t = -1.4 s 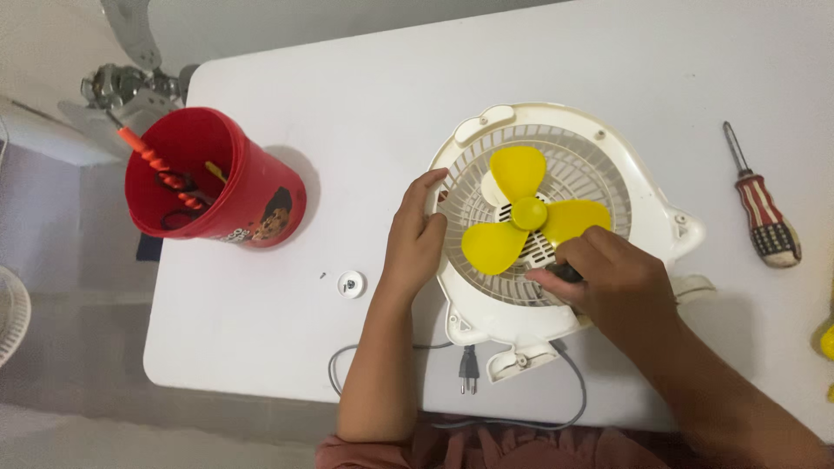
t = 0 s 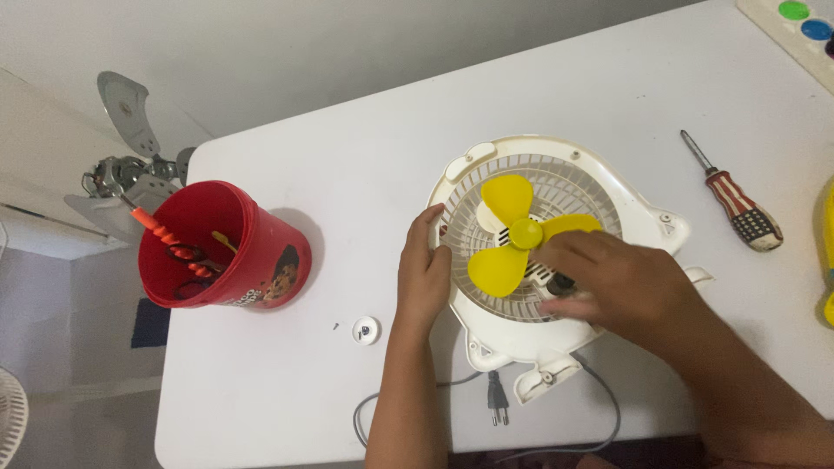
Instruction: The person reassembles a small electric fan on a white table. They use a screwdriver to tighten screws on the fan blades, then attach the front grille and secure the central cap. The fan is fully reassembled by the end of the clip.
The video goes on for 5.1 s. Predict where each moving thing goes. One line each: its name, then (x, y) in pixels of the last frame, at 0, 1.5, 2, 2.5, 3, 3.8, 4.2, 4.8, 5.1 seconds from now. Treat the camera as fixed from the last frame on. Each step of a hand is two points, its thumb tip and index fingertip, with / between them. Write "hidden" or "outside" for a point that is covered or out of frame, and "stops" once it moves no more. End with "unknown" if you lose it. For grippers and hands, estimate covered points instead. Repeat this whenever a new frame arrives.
right hand: (540, 309)/(541, 253) (554, 305)/(545, 276) (535, 292)/(559, 267) (555, 299)/(542, 276) (548, 296)/(552, 274) (538, 299)/(548, 271) (587, 298)/(555, 265) (592, 283)/(569, 264) (578, 288)/(568, 269)

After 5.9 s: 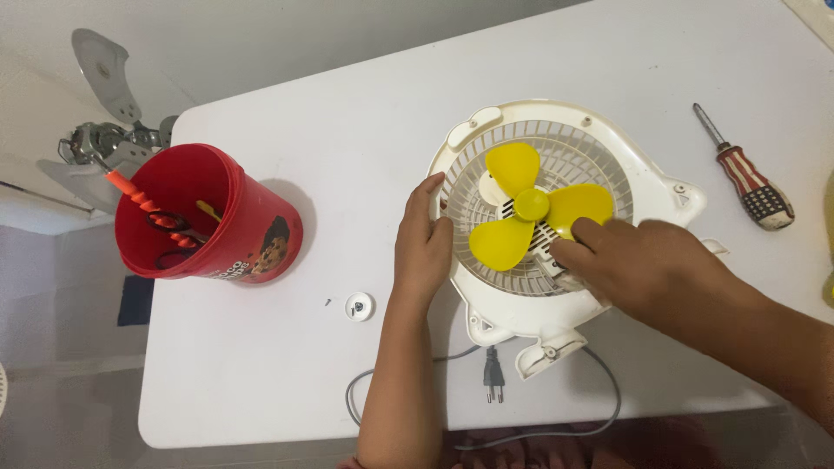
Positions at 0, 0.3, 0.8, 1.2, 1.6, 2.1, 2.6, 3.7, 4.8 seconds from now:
right hand: (592, 279)/(561, 244) (594, 256)/(588, 259) (591, 273)/(579, 263) (586, 279)/(557, 253) (598, 271)/(585, 264) (578, 269)/(582, 260) (594, 273)/(586, 268) (581, 281)/(561, 238) (602, 268)/(579, 251)

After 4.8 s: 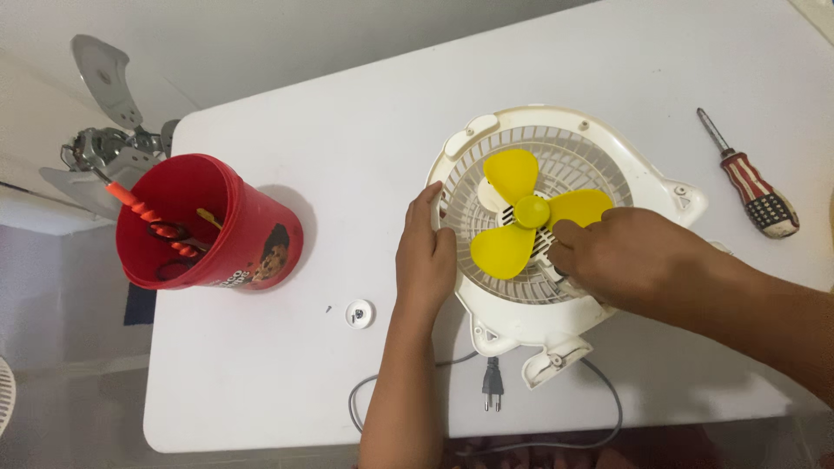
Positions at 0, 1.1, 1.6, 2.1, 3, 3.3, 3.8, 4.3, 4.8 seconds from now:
black and yellow screwdriver: (559, 270) hidden (566, 268) (566, 268) (634, 252) (595, 249) (578, 240) (579, 236) (796, 202)
left hand: (440, 232)/(436, 182) (442, 234)/(438, 184) (443, 233)/(440, 184) (443, 236)/(438, 188) (448, 236)/(438, 185) (529, 285)/(512, 241) (516, 279)/(506, 281) (502, 268)/(503, 288) (469, 224)/(477, 228)
right hand: (603, 275)/(580, 258) (607, 280)/(586, 263) (596, 282)/(594, 262) (579, 286)/(589, 262) (651, 254)/(666, 220) (628, 249)/(630, 219) (613, 240)/(617, 214) (619, 241)/(637, 234) (793, 142)/(791, 138)

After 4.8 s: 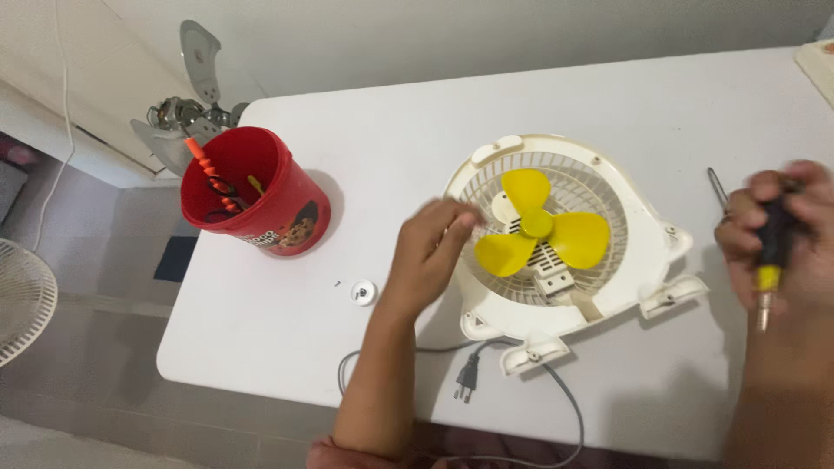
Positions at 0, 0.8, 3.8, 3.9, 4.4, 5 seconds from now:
small white fan with yellow blades: (547, 237) (549, 246) (530, 235) stops
black and yellow screwdriver: (771, 254) hidden (664, 252) (659, 236) (601, 274) (600, 279)
small metal screw: (338, 283) hidden hidden hidden (522, 264) (518, 271)
left hand: (471, 217)/(479, 225) (449, 230)/(462, 180) (419, 268)/(425, 271) (464, 263)/(469, 268) (516, 265)/(517, 266) (514, 276)/(500, 242)
right hand: (774, 199)/(773, 195) (662, 244)/(654, 236) (670, 239)/(685, 215) (686, 242)/(690, 217) (608, 287)/(635, 258) (608, 291)/(637, 260)

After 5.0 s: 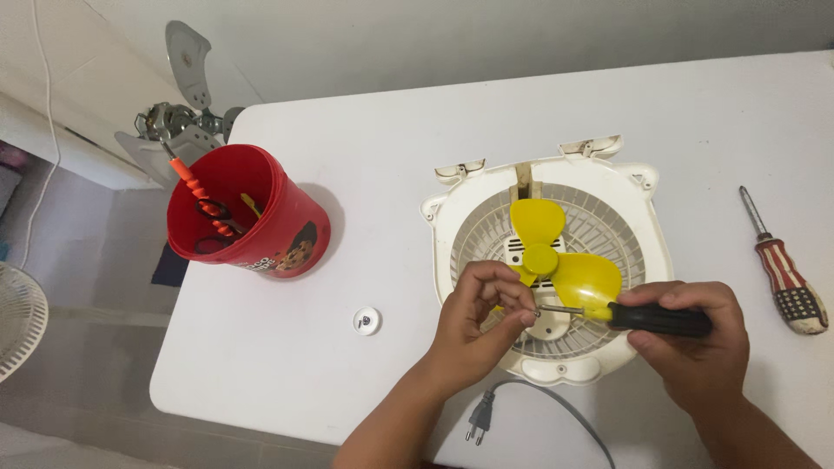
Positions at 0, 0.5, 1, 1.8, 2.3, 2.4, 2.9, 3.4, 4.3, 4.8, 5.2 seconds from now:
black and yellow screwdriver: (625, 317) (629, 325) (625, 332) (616, 321) (651, 310) (655, 302) (662, 293) (609, 310) (667, 295) (662, 291) (671, 293)
small metal screw: (536, 311) (535, 313) (532, 312) (528, 307) (563, 296) (569, 286) (570, 316) (528, 337) hidden hidden hidden
left hand: (531, 318)/(515, 281) (527, 317)/(508, 271) (525, 316)/(503, 270) (528, 323)/(504, 268) (444, 268)/(465, 224) (407, 254)/(404, 210) (457, 253)/(421, 209) (456, 269)/(440, 210) (545, 295)/(549, 291) (551, 300)/(568, 284) (550, 310)/(553, 302)
right hand: (634, 330)/(668, 299) (635, 338)/(675, 310) (628, 350)/(666, 324) (621, 337)/(650, 318) (663, 323)/(686, 303) (666, 319)/(691, 308) (684, 295)/(722, 269) (620, 321)/(638, 281) (689, 294)/(727, 259) (684, 289)/(719, 255) (699, 292)/(727, 265)

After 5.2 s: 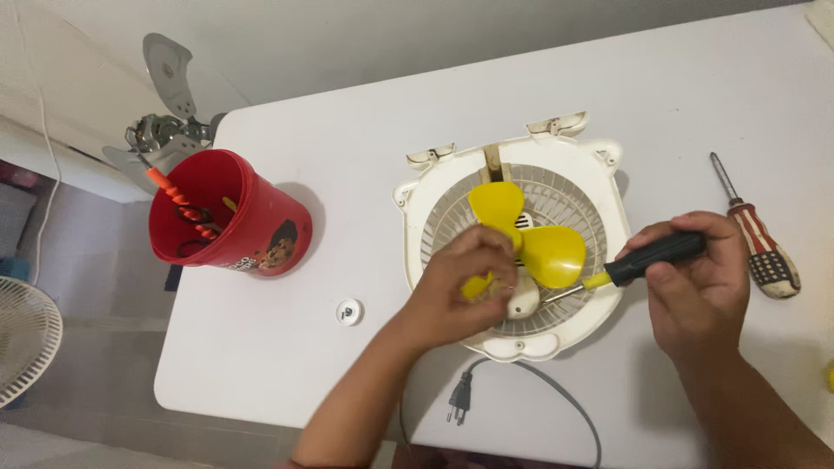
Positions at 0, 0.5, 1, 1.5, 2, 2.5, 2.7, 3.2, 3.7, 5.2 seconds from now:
black and yellow screwdriver: (624, 270) (586, 298) (582, 295) (579, 296) (564, 298) (580, 290) (606, 282) (590, 285) (566, 296) (629, 260)
small metal screw: hidden (487, 301) (492, 303) (490, 299) (487, 302) (506, 303) (531, 302) (534, 317) (531, 320) hidden
left hand: (503, 293)/(506, 284) (482, 305)/(474, 295) (484, 306)/(478, 297) (485, 302)/(479, 298) (490, 308)/(484, 294) (473, 294)/(472, 272) (459, 294)/(462, 271) (464, 293)/(467, 268) (464, 293)/(466, 266) (534, 306)/(526, 306)
right hand: (650, 267)/(677, 238) (613, 314)/(652, 282) (608, 309)/(647, 277) (600, 310)/(632, 284) (572, 319)/(586, 283) (590, 303)/(603, 270) (614, 295)/(623, 262) (612, 295)/(604, 270) (593, 314)/(580, 285) (646, 270)/(654, 242)

